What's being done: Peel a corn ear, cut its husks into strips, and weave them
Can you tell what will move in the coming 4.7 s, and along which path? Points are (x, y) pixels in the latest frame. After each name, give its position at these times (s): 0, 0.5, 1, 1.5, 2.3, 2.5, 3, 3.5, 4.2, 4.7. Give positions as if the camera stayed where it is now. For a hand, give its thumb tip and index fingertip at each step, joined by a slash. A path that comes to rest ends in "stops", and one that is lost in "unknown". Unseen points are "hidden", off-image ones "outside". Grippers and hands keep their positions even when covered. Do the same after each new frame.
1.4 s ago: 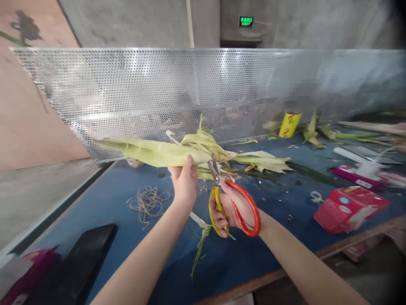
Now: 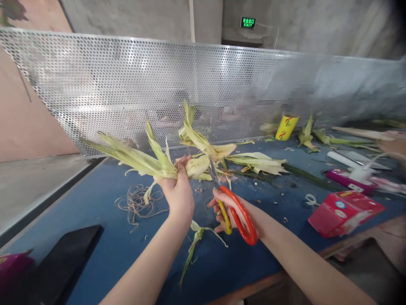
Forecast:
corn ear with pale green husks: (162, 167) (161, 167) (163, 164) (172, 160) (129, 152) (152, 159) (158, 168) (169, 198) (178, 200) (190, 161)
scissors with red and yellow handles: (228, 202) (230, 202) (235, 200) (241, 201) (241, 188) (243, 189) (236, 205) (232, 207) (232, 204) (232, 204)
corn stalk end with ragged husks: (204, 144) (198, 142) (201, 148) (210, 147) (195, 156) stops
left hand: (184, 162)/(186, 160) (182, 163)/(186, 159) (184, 163)/(184, 159) (193, 164)/(195, 162) (158, 147)/(147, 147) (159, 154)/(153, 147) (167, 162)/(165, 141) (186, 168)/(190, 160) (186, 166)/(197, 164) (197, 166)/(195, 161)
right hand: (210, 191)/(212, 205) (222, 205)/(223, 207) (230, 204)/(236, 212) (224, 182)/(229, 211) (234, 193)/(240, 201) (232, 190)/(243, 198) (239, 213)/(235, 193) (225, 192)/(230, 196) (220, 187)/(223, 193) (205, 205)/(199, 196)

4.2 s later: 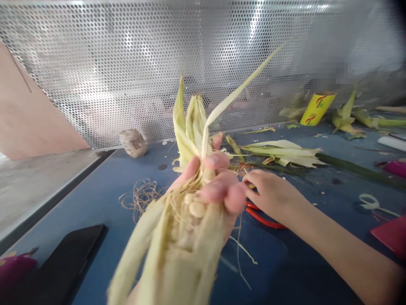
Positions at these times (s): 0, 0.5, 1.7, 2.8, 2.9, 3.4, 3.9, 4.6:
corn ear with pale green husks: (189, 208) (203, 149) (223, 139) (265, 133) (269, 114) (277, 89) (249, 103) (364, 73)
left hand: (200, 156)/(215, 154) (214, 156)/(209, 150) (222, 170)/(224, 160) (228, 174)/(232, 172) (226, 173)/(230, 169) (226, 174)/(230, 157) (221, 165)/(219, 149) (232, 157)/(225, 145)
right hand: (240, 184)/(244, 190) (227, 211)/(217, 196) (240, 188)/(237, 174) (241, 192)/(236, 167) (242, 194)/(238, 167) (249, 197)/(240, 165) (249, 175)/(246, 158) (327, 116)/(315, 119)

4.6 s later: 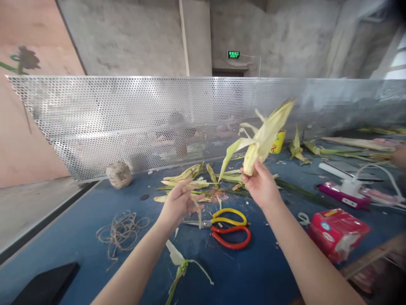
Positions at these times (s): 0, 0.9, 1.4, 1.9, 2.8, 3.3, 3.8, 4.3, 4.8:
corn ear with pale green husks: (265, 138) (291, 125) (295, 131) (315, 132) (332, 146) (327, 146) (316, 144) (311, 142) (297, 141)
broad pale green husk leaf: (233, 175) (233, 175) (233, 175) (258, 169) (237, 145) (226, 146) (176, 150) (180, 182) (180, 182)
left hand: (198, 190)/(195, 179) (242, 177)/(241, 171) (244, 176)/(244, 170) (251, 180)/(253, 170) (233, 138)/(232, 136) (221, 142)/(217, 135) (173, 138)/(173, 138) (181, 171)/(179, 163) unknown
right hand: (252, 161)/(250, 161) (270, 155)/(272, 153) (273, 156)/(277, 155) (282, 156)/(288, 157) (286, 159)/(292, 161) (285, 160)/(291, 163) (280, 160)/(285, 164) (275, 161)/(280, 164) (269, 159)/(274, 163)

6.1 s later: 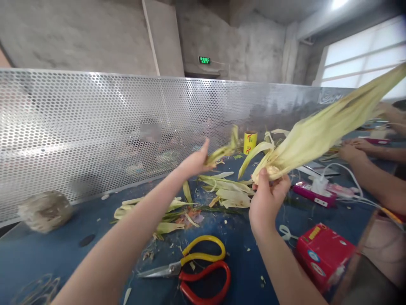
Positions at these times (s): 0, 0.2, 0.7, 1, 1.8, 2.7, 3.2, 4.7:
corn ear with pale green husks: (311, 138) (316, 135) (298, 131) (300, 130) (296, 140) (296, 137) (301, 141) (315, 148)
narrow whitish husk strip: (220, 175) (220, 175) (220, 175) (216, 160) (153, 205) (149, 200) stops
short pale husk piece: hidden hidden hidden hidden (232, 201) (232, 201) (232, 201) (233, 184)
left hand: (213, 169)/(206, 142) (224, 167)/(223, 162) (223, 170)/(223, 167) (219, 155)/(218, 153) (137, 201)/(136, 194) (147, 220)/(155, 187) (223, 194)/(231, 170) (226, 182)/(223, 158)
right hand: (264, 169)/(274, 170) (264, 169)/(273, 170) (255, 169)/(267, 166) (254, 170)/(266, 167) (258, 173)/(268, 174) (260, 169)/(270, 168) (262, 171)/(271, 171) (273, 170)/(281, 171)

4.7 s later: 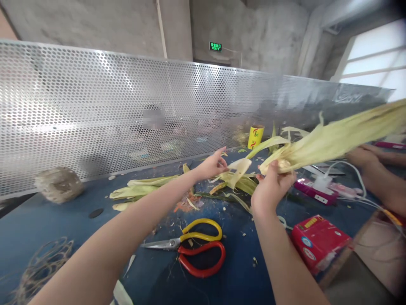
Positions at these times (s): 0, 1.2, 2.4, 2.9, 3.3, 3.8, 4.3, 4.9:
corn ear with pale green husks: (324, 142) (312, 148) (292, 123) (286, 136) (232, 133) (325, 125) (338, 131) (350, 137)
short pale husk piece: (235, 174) (213, 157) (154, 151) (159, 174) (151, 181) (151, 181) (151, 181) hidden
broad green husk leaf: hidden hidden (225, 175) (225, 175) (225, 175) (225, 175) (239, 171) (224, 144)
left hand: (228, 171)/(227, 148) (211, 160)/(207, 149) (154, 158)/(151, 151) (146, 171)/(160, 168) (157, 181)/(159, 174) (207, 178)/(212, 171) (234, 167)/(236, 164) (218, 146)/(218, 142)
right hand: (276, 162)/(284, 164) (247, 163)/(254, 148) (245, 163)/(255, 156) (245, 164)/(252, 160) (223, 167)/(230, 159) (270, 161)/(286, 159) (275, 159)/(292, 160) (278, 160)/(293, 161)

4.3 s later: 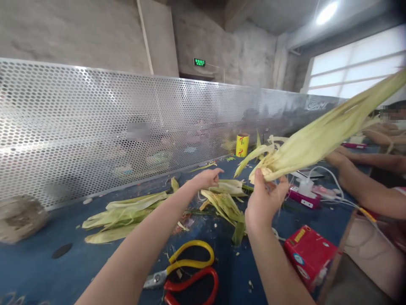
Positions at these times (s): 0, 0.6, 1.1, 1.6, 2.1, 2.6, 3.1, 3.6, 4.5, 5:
corn ear with pale green husks: (312, 141) (322, 146) (299, 146) (299, 143) (233, 163) (249, 142) (264, 140) (288, 139) (300, 128) (303, 133)
broad green husk leaf: (227, 186) (209, 161) (198, 162) (168, 171) (139, 211) (137, 209) stops
bunch of husk scraps: (225, 207) (225, 207) (225, 207) (225, 207) (225, 207) (225, 207) (233, 196) (236, 181) (230, 179) (230, 182)
long dark green leaf: (239, 232) (239, 232) (239, 232) (239, 232) hidden hidden hidden hidden hidden (221, 213)
left hand: (224, 178)/(225, 175) (205, 159)/(205, 154) (195, 160)/(194, 154) (167, 171)/(174, 163) (138, 209)/(152, 201) (205, 229)/(211, 220) (227, 203)/(228, 194) (234, 192)/(236, 183) (222, 171)/(227, 165) (199, 188)/(212, 172)
right hand: (260, 171)/(277, 169) (263, 172)/(277, 171) (253, 169)/(264, 168) (251, 169)/(263, 168) (222, 181)/(225, 182) (230, 174)/(236, 170) (240, 168)/(247, 166) (251, 167)/(258, 164) (251, 168)/(260, 162) (254, 167)/(261, 162)

